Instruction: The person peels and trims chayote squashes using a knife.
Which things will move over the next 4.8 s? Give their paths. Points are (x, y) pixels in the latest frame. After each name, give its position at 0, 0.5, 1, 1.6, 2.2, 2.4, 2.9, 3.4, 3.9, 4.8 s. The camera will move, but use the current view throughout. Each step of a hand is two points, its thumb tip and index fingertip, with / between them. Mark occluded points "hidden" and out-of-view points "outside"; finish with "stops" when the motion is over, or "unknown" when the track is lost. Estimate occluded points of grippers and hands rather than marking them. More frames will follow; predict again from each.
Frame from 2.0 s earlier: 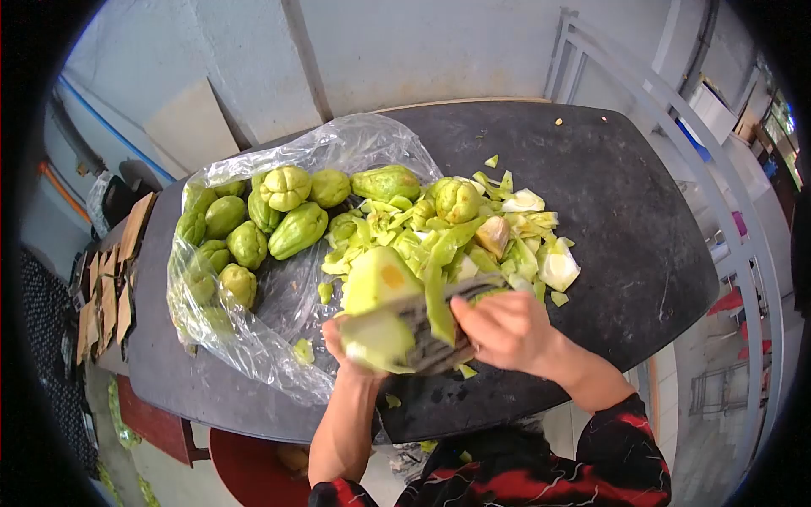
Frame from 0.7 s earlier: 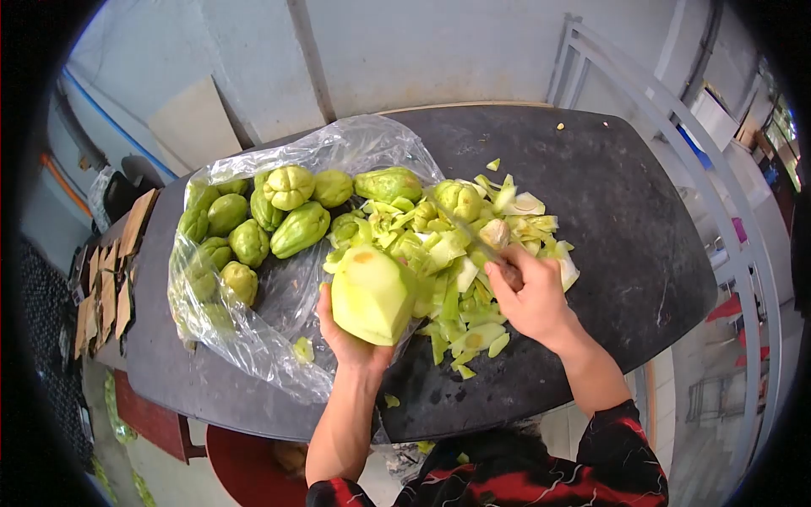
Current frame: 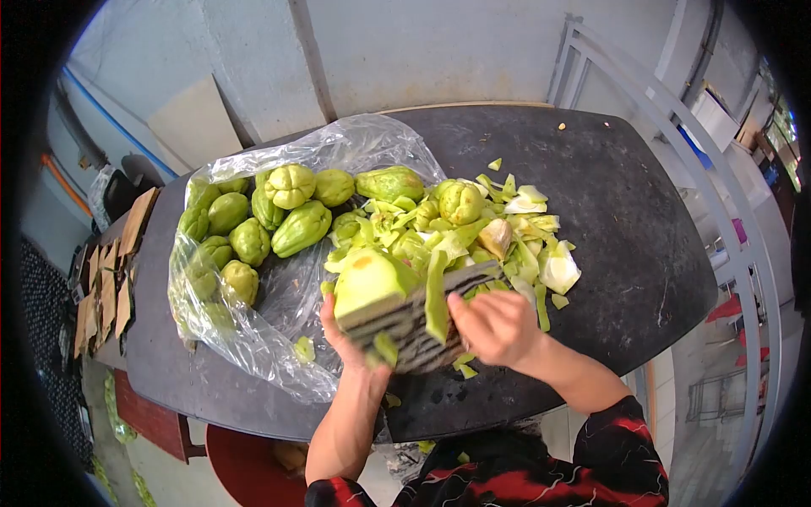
large peeled pale green squash: (374, 294) (374, 296) (371, 301) (382, 308) (371, 300) (368, 287) (380, 287) (372, 290) (381, 298) (381, 302)
striped cleaver with wooden handle: (418, 322) (414, 339) (427, 298) (421, 325) (443, 254) (442, 271) (420, 323) (427, 305) (430, 303) (444, 272)
left hand: (318, 294)/(363, 265) (314, 297)/(368, 257) (318, 298)/(367, 255) (330, 316)/(384, 261) (311, 300)/(361, 259) (307, 285)/(351, 256) (337, 294)/(376, 264) (326, 305)/(366, 264) (344, 313)/(379, 263) (339, 314)/(379, 257)
right hand: (464, 317)/(455, 296) (463, 331)/(453, 310) (476, 304)/(464, 284) (477, 319)/(467, 301) (487, 277)/(485, 262) (484, 282)/(481, 264) (461, 314)/(455, 297) (476, 301)/(468, 284) (483, 302)/(474, 283) (486, 284)/(481, 262)

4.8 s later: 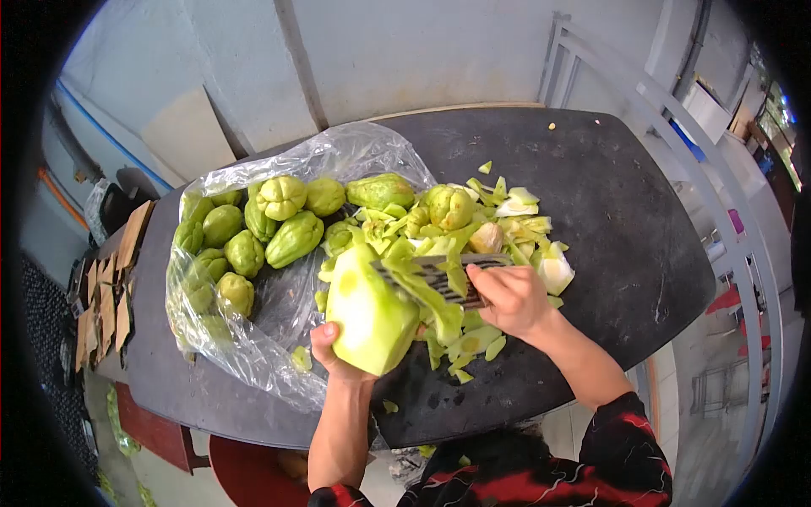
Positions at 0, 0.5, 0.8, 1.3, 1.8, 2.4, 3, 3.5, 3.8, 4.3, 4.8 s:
large peeled pale green squash: (371, 311) (378, 314) (378, 315) (369, 292) (370, 302) (374, 307) (380, 313) (370, 295) (372, 293) (374, 295) (382, 305)
striped cleaver with wooden handle: (435, 279) (428, 284) (439, 247) (412, 317) (421, 295) (415, 327) (424, 269) (410, 325) (410, 326) (411, 330) (422, 324)
left hand: (330, 324)/(369, 266) (338, 327)/(371, 275) (334, 329)/(384, 265) (321, 300)/(359, 272) (325, 304)/(362, 271) (330, 318)/(367, 276) (329, 316)/(376, 273) (330, 297)/(372, 271) (333, 301)/(375, 276) (331, 312)/(377, 279) (350, 316)/(381, 288)
right hand: (477, 289)/(471, 268) (474, 293)/(465, 270) (479, 272)/(479, 261) (457, 311)/(449, 296) (468, 303)/(458, 282) (469, 324)/(455, 302) (472, 288)/(465, 272) (457, 322)/(446, 300) (457, 319)/(449, 306) (465, 326)/(454, 303) (475, 315)/(463, 298)

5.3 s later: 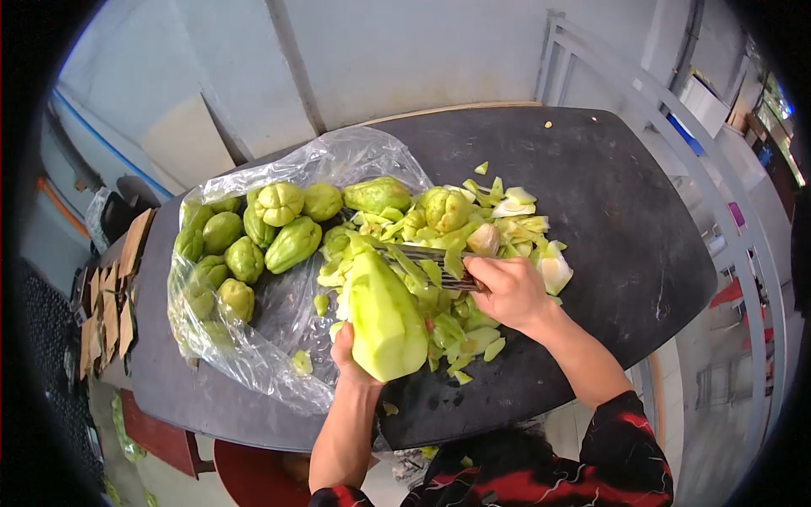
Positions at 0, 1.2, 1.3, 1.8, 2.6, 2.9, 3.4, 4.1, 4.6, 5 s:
large peeled pale green squash: (384, 316) (356, 314) (352, 315) (368, 308) (378, 325) (355, 306) (353, 311) (354, 310) (362, 313) (375, 324)
striped cleaver with wooden handle: (431, 266) (420, 316) (417, 322) (405, 344) (418, 270) (411, 324) (409, 340) (411, 332) (401, 349) (409, 324)
left hand: (334, 321)/(385, 280) (301, 311)/(349, 269) (300, 313)/(345, 269) (323, 323)/(363, 268) (309, 321)/(371, 278) (302, 305)/(354, 275) (301, 309)/(347, 279) (302, 316)/(349, 273) (311, 318)/(359, 273) (327, 331)/(365, 271)
right hand: (475, 282)/(475, 274) (460, 311)/(453, 297) (459, 317)/(451, 303) (461, 339)/(442, 315) (467, 289)/(468, 280) (460, 317)/(449, 300) (448, 328)/(441, 317) (455, 323)/(444, 311) (453, 338)/(438, 320) (464, 324)/(449, 302)

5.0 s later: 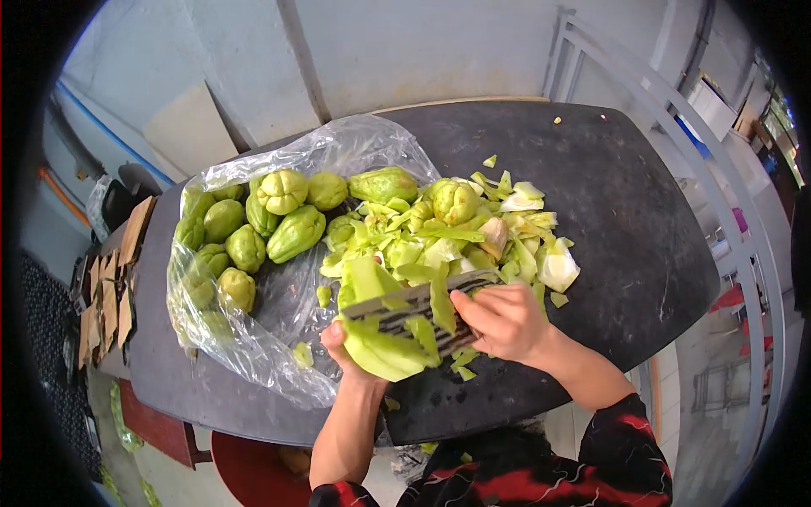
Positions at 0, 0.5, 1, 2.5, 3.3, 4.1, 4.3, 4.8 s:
striped cleaver with wooden handle: (416, 318) (416, 327) (410, 360) (424, 298) (411, 345) (418, 318) (415, 327) (430, 270)
left hand: (331, 325)/(371, 263) (311, 323)/(378, 265) (331, 324)/(377, 267) (320, 327)/(377, 273) (308, 314)/(373, 261) (303, 318)/(368, 262) (316, 325)/(382, 269) (316, 325)/(389, 272)
right hand: (471, 319)/(458, 297) (468, 324)/(455, 302) (465, 350)/(449, 331) (471, 306)/(457, 287) (456, 334)/(449, 323) (470, 318)/(457, 297) (467, 323)/(455, 306) (476, 288)/(480, 280)

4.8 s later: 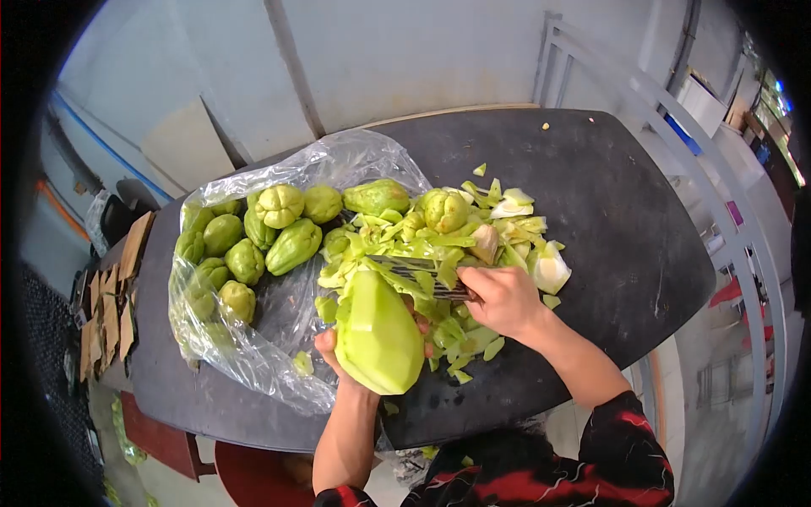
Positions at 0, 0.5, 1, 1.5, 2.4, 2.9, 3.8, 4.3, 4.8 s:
large peeled pale green squash: (379, 331) (389, 318) (398, 319) (376, 295) (382, 305) (376, 301) (359, 266) (352, 280) (359, 288)
striped cleaver with wooden handle: (422, 276) (418, 321) (433, 260) (451, 255) (489, 246) (456, 246) (408, 282) (389, 284) (403, 298)
left hand: (314, 331)/(382, 279) (364, 320)/(365, 267) (384, 324)/(373, 270) (371, 299)/(341, 272) (369, 283)/(363, 227) (399, 311)/(348, 260) (315, 241)/(351, 230) (313, 255)/(351, 241) (317, 264)/(354, 249)
right hand: (467, 293)/(470, 284) (468, 324)/(460, 305) (482, 282)/(477, 262) (495, 282)/(494, 265) (522, 275)/(525, 270) (494, 286)/(513, 275) (437, 326)/(443, 307) (421, 330)/(424, 313) (423, 335)/(432, 329)

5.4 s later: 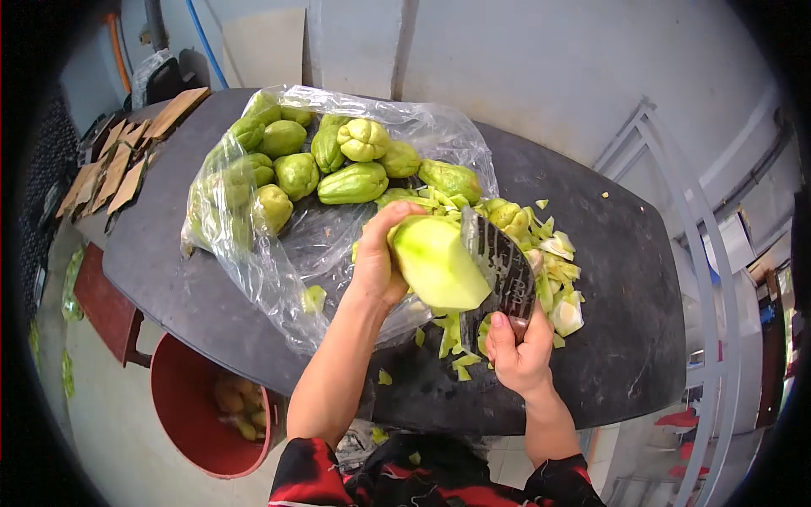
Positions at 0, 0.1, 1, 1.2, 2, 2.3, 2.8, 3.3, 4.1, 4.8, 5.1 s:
large peeled pale green squash: (438, 261) (437, 264) (467, 272) (481, 279) (486, 282) (489, 279) (489, 282) (495, 273) (493, 274) (484, 270) (484, 271)
striped cleaver with wooden handle: (495, 264) (489, 268) (506, 258) (518, 261) (514, 263) (516, 259) (509, 266) (509, 262) (491, 275) (469, 290) (470, 292)
left hand: (399, 205)/(422, 209) (404, 209)/(421, 214) (432, 224)/(442, 226) (471, 291)/(480, 247) (479, 298)/(477, 242) (484, 290)/(482, 241) (485, 295)/(484, 251) (490, 281)/(481, 239) (490, 279)/(485, 250) (481, 278)/(474, 247) (486, 273)/(475, 246)
right hand: (491, 316)/(497, 316) (486, 318)/(491, 314) (502, 310)/(507, 287) (526, 306)/(516, 286) (490, 334)/(513, 281) (491, 328)/(511, 282) (508, 324)/(508, 284) (519, 316)/(511, 287) (510, 317)/(496, 293) (482, 321)/(476, 300) (481, 319)/(478, 298)

